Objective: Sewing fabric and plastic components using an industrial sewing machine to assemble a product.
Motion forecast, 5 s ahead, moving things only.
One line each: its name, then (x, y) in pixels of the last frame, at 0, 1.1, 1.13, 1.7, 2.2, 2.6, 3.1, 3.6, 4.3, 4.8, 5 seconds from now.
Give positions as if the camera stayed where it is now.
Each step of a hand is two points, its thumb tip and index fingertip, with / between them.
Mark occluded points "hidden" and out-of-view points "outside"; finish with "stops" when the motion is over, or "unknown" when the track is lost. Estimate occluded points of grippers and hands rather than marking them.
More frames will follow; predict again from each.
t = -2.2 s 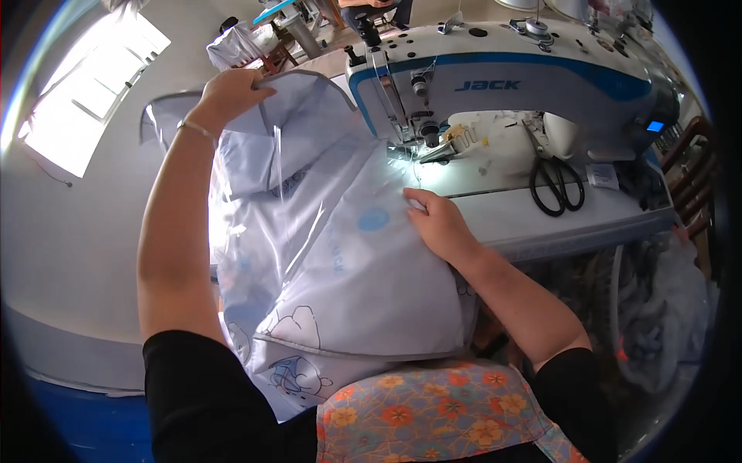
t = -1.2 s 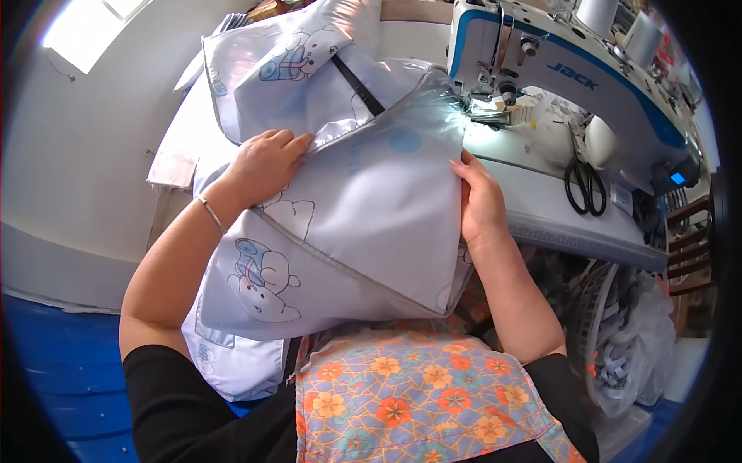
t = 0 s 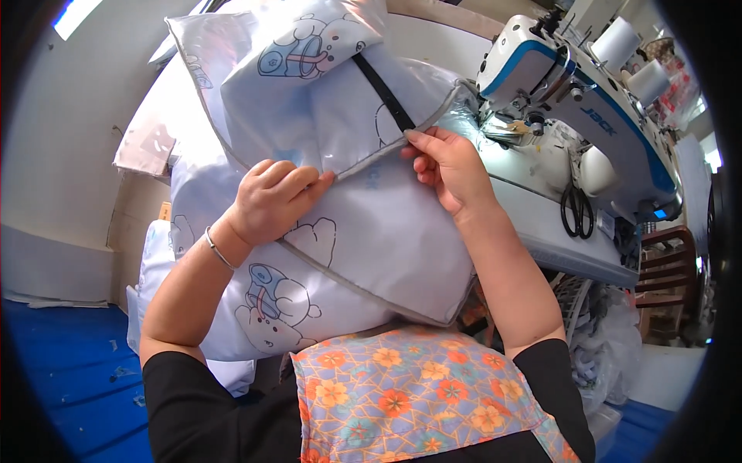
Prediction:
pale printed fabric cover with clear plastic panel: (325, 185) (336, 185) (336, 186) (358, 195) (406, 181) (389, 194) (401, 208) (377, 224) (393, 219) (396, 197) (395, 191)
left hand: (320, 184)/(320, 184) (300, 197)/(327, 181) (297, 197)/(325, 180) (374, 286)/(396, 275) (387, 140)/(395, 138) (382, 177)/(397, 179) (412, 221)/(423, 227) (439, 150)/(457, 135) (464, 173)/(464, 168) (458, 155)/(461, 146) (461, 148)/(469, 141)
right hand: (412, 132)/(406, 138) (482, 238)/(477, 221) (479, 245)/(476, 226) (475, 266)/(466, 231) (350, 378)/(321, 362) (456, 250)/(436, 227) (510, 234)/(504, 233) (482, 208)/(473, 188) (510, 204)/(491, 192) (498, 190)/(482, 177) (491, 184)/(478, 170)

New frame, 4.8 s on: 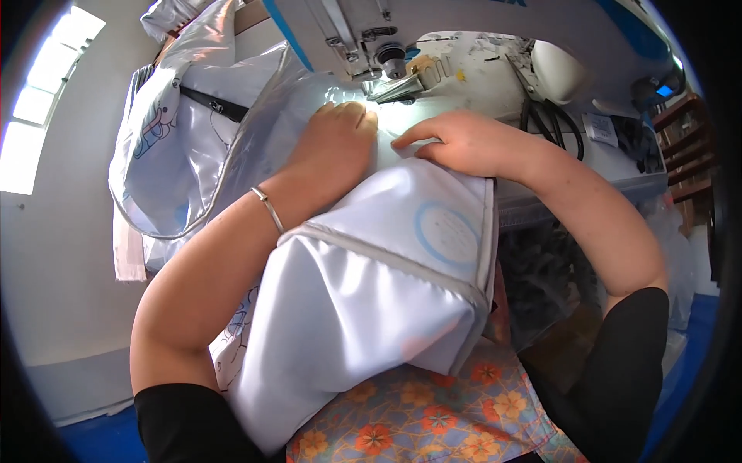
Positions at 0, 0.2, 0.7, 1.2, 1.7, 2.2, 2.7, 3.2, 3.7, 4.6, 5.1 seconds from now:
pale printed fabric cover with clear plastic panel: (307, 220) (302, 216) (302, 201) (304, 207) (294, 205) (315, 206) (304, 201) (307, 207) (308, 207) (298, 195) (259, 205)
left hand: (362, 138)/(365, 124) (359, 129)/(368, 115) (343, 128)/(351, 118) (351, 136)/(356, 128) (323, 119)/(328, 111) (348, 133)/(348, 128) (355, 128)/(351, 122) (365, 137)/(363, 125) (359, 132)/(362, 130) (285, 277)/(277, 184) (232, 181)/(234, 171)
right hand: (425, 156)/(403, 148) (412, 154)/(394, 143) (400, 167)/(372, 137) (384, 178)/(369, 147) (388, 152)/(355, 134) (390, 155)/(379, 142) (402, 165)/(370, 131) (389, 173)/(384, 150) (389, 166)/(382, 145) (371, 160)/(372, 144) (347, 178)/(356, 157)

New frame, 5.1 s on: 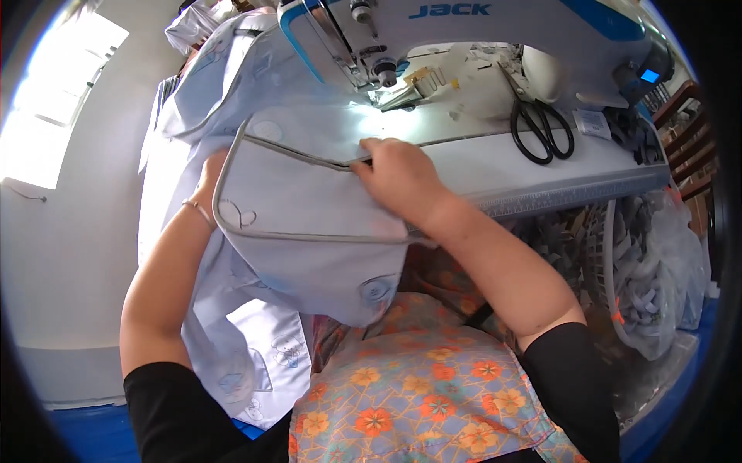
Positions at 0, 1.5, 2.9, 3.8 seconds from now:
pale printed fabric cover with clear plastic panel: (278, 191) (257, 179) (274, 164) (273, 159)
left hand: (255, 171)/(258, 163) (393, 241)/(366, 214) (392, 155)/(389, 154) (306, 179)/(309, 140)
right hand: (360, 166)/(369, 150) (356, 217)/(362, 222) (421, 202)/(397, 183) (345, 218)/(331, 189)

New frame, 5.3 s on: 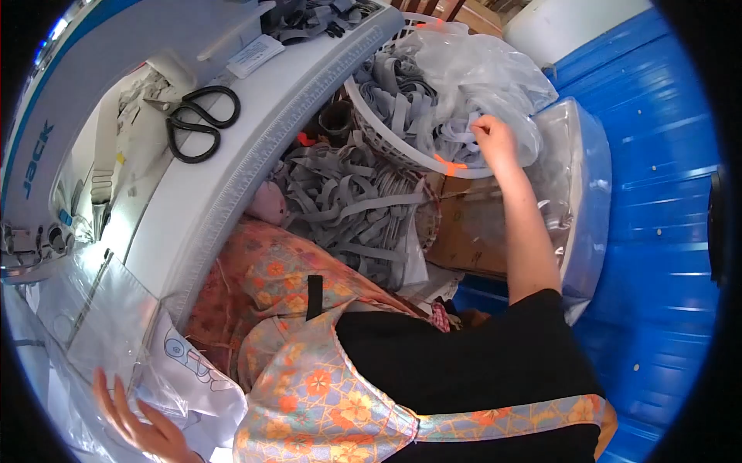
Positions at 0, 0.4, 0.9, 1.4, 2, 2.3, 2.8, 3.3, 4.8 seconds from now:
pale printed fabric cover with clear plastic panel: (99, 347) (99, 347) (99, 347) (99, 347) (99, 347) (99, 347) (99, 347) (112, 391) (124, 377)
grey webbing strap: (471, 127) (450, 132) (443, 120) (212, 166) (141, 273) (108, 354) (179, 455) hidden (156, 311)
left hand: (136, 395)/(117, 370) (148, 404)/(133, 373) (163, 384)/(154, 350) (152, 187)/(174, 199) (121, 289)/(148, 292) (99, 364)/(116, 353) outside (107, 331)/(101, 322) (110, 274)/(98, 265)
right hand: (466, 126)/(467, 120) (454, 130)/(454, 131) (439, 113)/(442, 117) (402, 97)/(400, 103) (146, 261)/(176, 248) (75, 307)/(93, 314) (181, 346)/(155, 374) (135, 365)/(142, 367) (129, 288)/(116, 281)

